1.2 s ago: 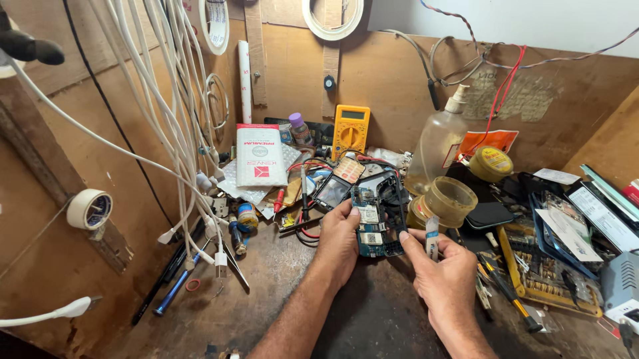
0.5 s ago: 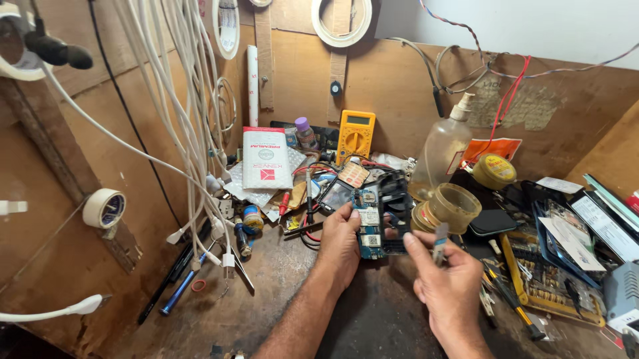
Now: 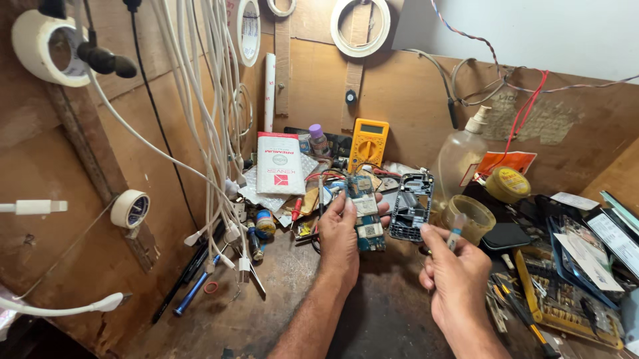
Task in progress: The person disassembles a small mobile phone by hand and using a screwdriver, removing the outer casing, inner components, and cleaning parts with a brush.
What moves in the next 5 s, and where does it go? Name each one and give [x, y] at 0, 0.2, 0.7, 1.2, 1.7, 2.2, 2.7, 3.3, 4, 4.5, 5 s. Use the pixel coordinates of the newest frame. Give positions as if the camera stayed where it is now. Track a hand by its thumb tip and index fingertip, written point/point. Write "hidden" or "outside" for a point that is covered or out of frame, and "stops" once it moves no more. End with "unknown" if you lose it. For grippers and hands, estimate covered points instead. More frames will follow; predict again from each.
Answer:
blue phone circuit board: [365, 213] [352, 207] [364, 209] [369, 213] [373, 214] [378, 214] [385, 215] [386, 220] [389, 224] stops
black plastic phone casing: [410, 206] [396, 202] [393, 197] [398, 184] stops
thin metal tool with blue and white handle: [455, 232] [438, 221] [419, 223] [427, 235] [408, 252] [433, 241] [433, 242] [432, 240] [433, 233] [429, 236] [435, 236]
left hand: [349, 197]/[364, 187] [335, 192]/[350, 184] [343, 197]/[360, 186] [353, 201]/[364, 188] [360, 205]/[368, 188] [363, 200]/[376, 185] [371, 203]/[385, 188] [372, 207]/[385, 196] [375, 209]/[391, 197] stops
right hand: [426, 230]/[424, 230] [412, 220]/[415, 224] [394, 224]/[394, 224] [403, 230]/[398, 218] [395, 240]/[390, 224] [406, 235]/[401, 234] [403, 240]/[403, 237] [405, 233]/[405, 237] [401, 230]/[408, 236] stops

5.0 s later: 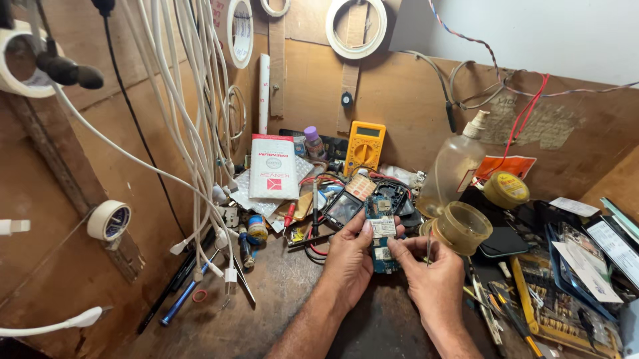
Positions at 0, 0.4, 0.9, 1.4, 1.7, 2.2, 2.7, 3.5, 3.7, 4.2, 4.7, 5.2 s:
blue phone circuit board: [382, 233] [382, 237] [382, 237] [383, 239] [386, 245] [392, 247] [392, 250] [370, 237] [371, 238] [368, 235] [367, 238] [368, 241]
thin metal tool with blue and white handle: [428, 247] [429, 243] [431, 250] [434, 252] [440, 248] [441, 248] [442, 249] [401, 248] [397, 251] stops
left hand: [368, 220]/[383, 208] [368, 222]/[384, 211] [366, 221]/[384, 212] [369, 223]/[384, 216] [374, 226]/[387, 218] [380, 230]/[390, 217] [381, 233]/[393, 220] [359, 221]/[357, 216] [361, 228]/[353, 210] [365, 238]/[353, 217] [376, 248]/[352, 216] [377, 247]/[353, 216]
right hand: [393, 243]/[399, 247] [393, 246]/[403, 245] [396, 251]/[399, 250] [401, 248]/[403, 250] [410, 235]/[411, 232] [411, 233]/[410, 231] [409, 233]/[410, 240] [399, 251]/[410, 225] [398, 256]/[408, 229] [394, 256]/[400, 234] [392, 257]/[398, 241] [395, 257]/[401, 244]

